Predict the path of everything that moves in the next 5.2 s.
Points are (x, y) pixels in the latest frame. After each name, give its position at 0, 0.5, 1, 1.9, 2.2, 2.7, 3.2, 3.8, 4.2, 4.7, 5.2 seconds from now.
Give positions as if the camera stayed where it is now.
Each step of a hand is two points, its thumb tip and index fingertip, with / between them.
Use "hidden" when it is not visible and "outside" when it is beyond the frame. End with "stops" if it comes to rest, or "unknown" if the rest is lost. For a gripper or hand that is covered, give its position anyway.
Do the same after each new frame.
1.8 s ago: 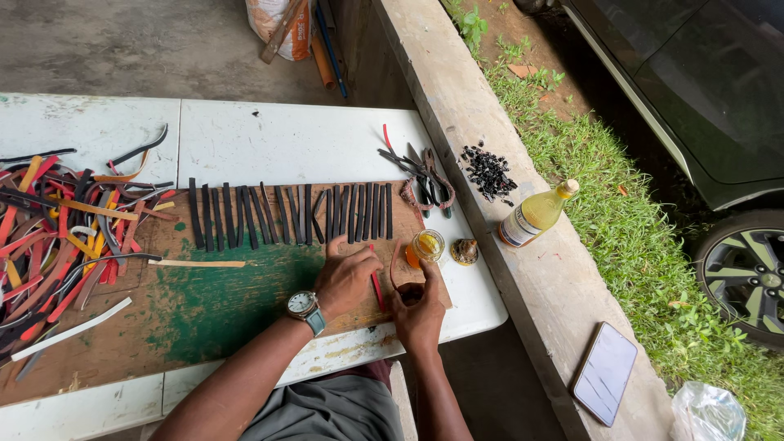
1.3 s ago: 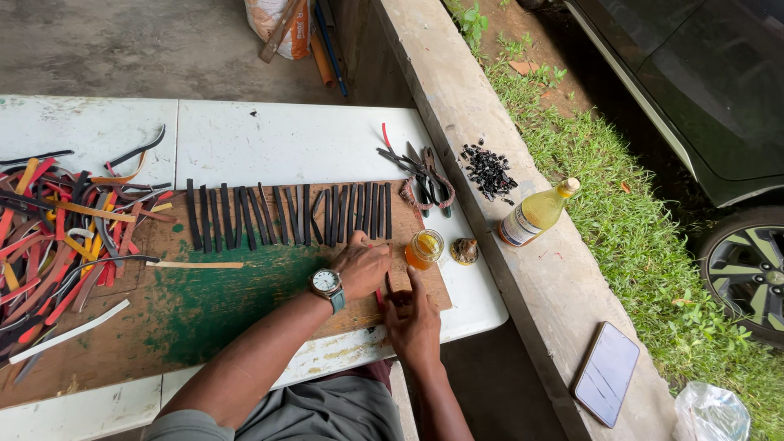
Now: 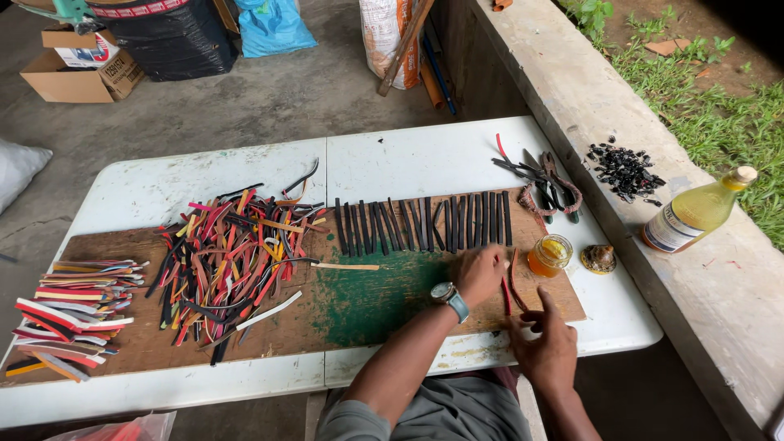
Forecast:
white strip: (270, 312) (270, 312) (270, 312) (289, 294) (361, 303) (429, 311) (447, 348) (443, 327) (447, 319) (437, 311) (450, 317)
left hand: (500, 264)/(503, 260) (503, 260)/(496, 242) (448, 299)/(457, 289) (288, 297)/(286, 293) (366, 306)/(369, 291) (435, 317)/(442, 281) (445, 345)/(461, 299) (442, 328)/(454, 286) (445, 327)/(459, 283) (440, 324)/(458, 273) (447, 328)/(460, 286)
right hand: (514, 325)/(543, 288) (512, 322)/(530, 291) (537, 331)/(570, 297) (541, 283)/(547, 252) (544, 288)/(552, 261) (556, 298)/(563, 273) (501, 362)/(482, 288) (476, 389)/(461, 333) (475, 384)/(463, 323) (458, 430)/(444, 386) (499, 318)/(508, 270)

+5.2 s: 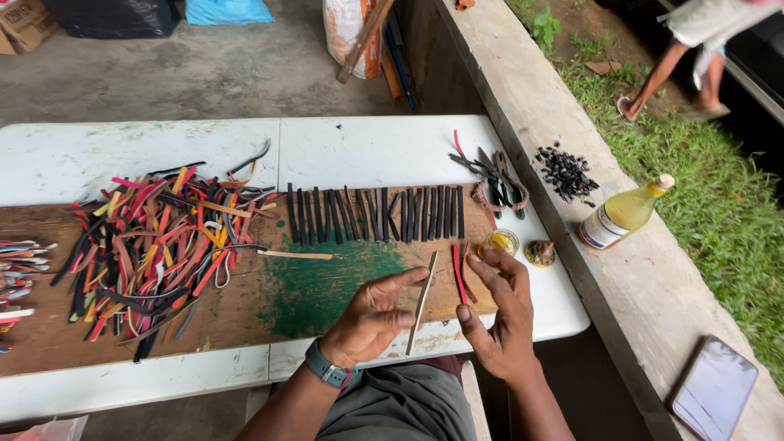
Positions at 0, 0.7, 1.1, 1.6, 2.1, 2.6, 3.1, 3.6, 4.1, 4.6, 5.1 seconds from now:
white strip: (421, 303) (461, 282) (459, 281) (455, 272) stops
tan strip: (296, 255) (296, 255) (296, 255) (304, 255) (327, 253) (390, 279) (429, 321) (421, 322) (422, 318) (420, 316) (425, 309)
left hand: (407, 316)/(421, 276) (452, 271)/(449, 251) (449, 271)/(438, 241) (311, 259)/(321, 248) (317, 261)/(320, 257) (385, 276)/(387, 254) (422, 313)/(435, 276) (417, 312)/(429, 284) (416, 307)/(428, 279) stops
right hand: (460, 307)/(472, 261) (543, 323)/(564, 290) (539, 324)/(562, 292) (519, 282)/(535, 254) (496, 274)/(505, 248) (503, 281)/(510, 252) (469, 350)/(461, 285) (460, 334)/(459, 272) (449, 351)/(445, 297) (445, 348)/(441, 296) (439, 377)/(432, 327)

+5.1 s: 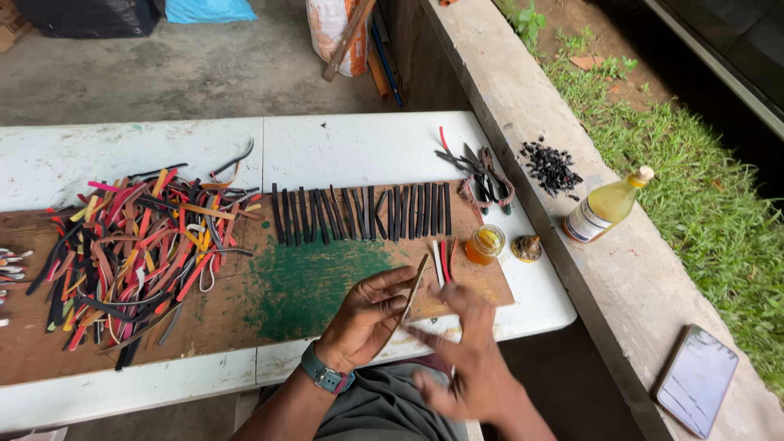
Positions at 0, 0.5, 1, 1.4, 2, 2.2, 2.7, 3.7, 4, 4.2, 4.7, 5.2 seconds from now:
tan strip: (407, 305) (405, 298) (404, 283) (402, 272) (403, 279) (404, 286) (401, 294) (431, 288) (433, 273) stops
left hand: (399, 301)/(408, 273) (401, 306)/(406, 268) (404, 306)/(403, 254) (402, 307)/(393, 239) (395, 314)/(394, 239) (392, 325)/(399, 249) (389, 335)/(399, 258) (428, 273)/(426, 269) (432, 256)/(428, 256) (431, 257)/(427, 257) (429, 259)/(423, 251) (321, 296)/(321, 289)
right hand: (421, 373)/(413, 322) (408, 348)/(412, 290) (421, 356)/(408, 294) (413, 362)/(411, 302) (414, 389)/(409, 338) (412, 386)/(407, 328) (412, 390)/(407, 335) (545, 320)/(572, 277) (544, 316)/(570, 277) (546, 316)/(570, 277) (540, 317)/(562, 280) (523, 307)/(544, 277)

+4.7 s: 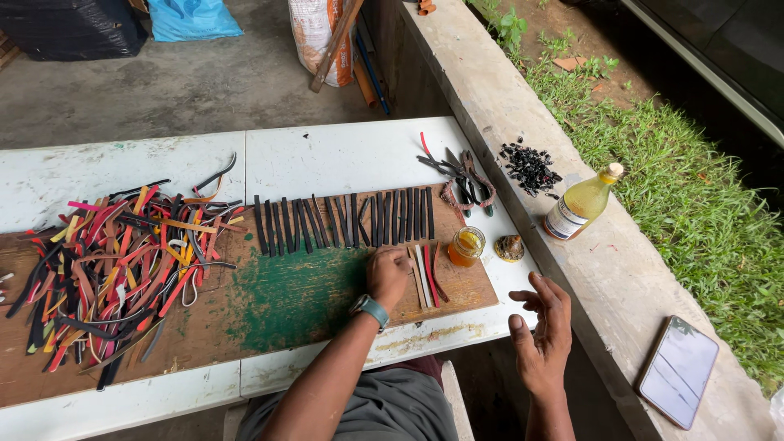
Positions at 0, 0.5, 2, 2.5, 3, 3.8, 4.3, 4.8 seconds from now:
bright red strip: hidden hidden (263, 273) (276, 269) (263, 273) (357, 294) (381, 323) (376, 321)
yellow strip: hidden hidden (186, 286) (197, 283) (208, 279) stops
left hand: (411, 263)/(405, 255) (304, 304)/(303, 297) (195, 280)/(193, 268) (250, 279)/(254, 276) (257, 273)/(258, 269) (350, 309)/(356, 270) (370, 331)/(388, 283) (366, 328)/(384, 282)
right hand: (513, 314)/(533, 276) (499, 305)/(518, 274) (466, 310)/(480, 280) (476, 265)/(484, 237) (459, 270)/(464, 244) (457, 295)/(465, 257) (418, 339)/(408, 272) (408, 328)/(404, 271)

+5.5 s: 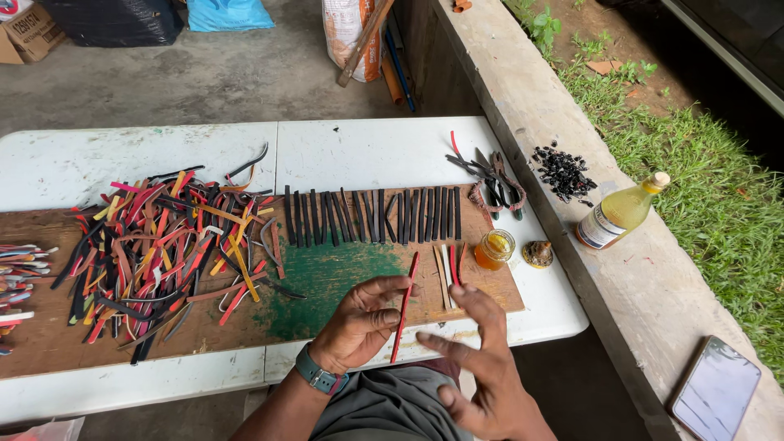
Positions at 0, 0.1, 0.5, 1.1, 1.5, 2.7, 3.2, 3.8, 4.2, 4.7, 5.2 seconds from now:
bright red strip: (404, 306) (406, 306) (409, 294) (410, 293) (411, 306) (435, 284) stops
curved black strip: (285, 290) (285, 290) (285, 290) (285, 290) (285, 290) (285, 290) (285, 290) (262, 246) (248, 252) (260, 285) (273, 318)
left hand: (398, 316)/(409, 278) (399, 317)/(410, 278) (398, 323)/(413, 265) (398, 324)/(415, 267) (407, 311)/(415, 282) (431, 279)/(424, 264) (266, 274)/(269, 265) (261, 252)/(261, 246) (254, 236)/(256, 232) (235, 269)/(237, 265) (297, 244)/(286, 244)
right hand: (435, 386)/(420, 333) (436, 373)/(427, 314) (420, 370)/(414, 314) (419, 368)/(418, 318) (478, 381)/(475, 339) (507, 273)/(510, 256) (504, 269)/(508, 253) (514, 260)/(522, 234) (514, 263)/(521, 238) (511, 280)/(518, 255) (498, 277)/(504, 252)

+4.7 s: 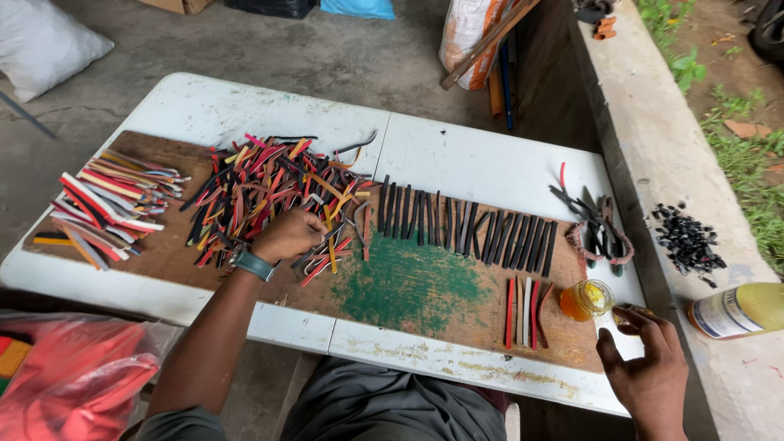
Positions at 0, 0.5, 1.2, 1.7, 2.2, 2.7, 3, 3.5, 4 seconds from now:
reddish-brown strip: (366, 232) (370, 235) (345, 216) (357, 215) (491, 332) (491, 336) (486, 334) stops
curved black strip: (346, 263) (350, 298) stops
left hand: (320, 239)/(322, 236) (381, 232)/(370, 229) (341, 214)/(340, 212) (358, 209)/(353, 193) (475, 331)/(498, 292) (473, 333)/(496, 295) (470, 328)/(495, 289) stops
right hand: (603, 337)/(620, 313) (592, 331)/(608, 306) (584, 338)/(601, 312) (571, 343)/(590, 314) (520, 368)/(525, 301) (516, 363)/(519, 311) (512, 376)/(505, 323) (501, 376)/(499, 318) (495, 395)/(493, 345)

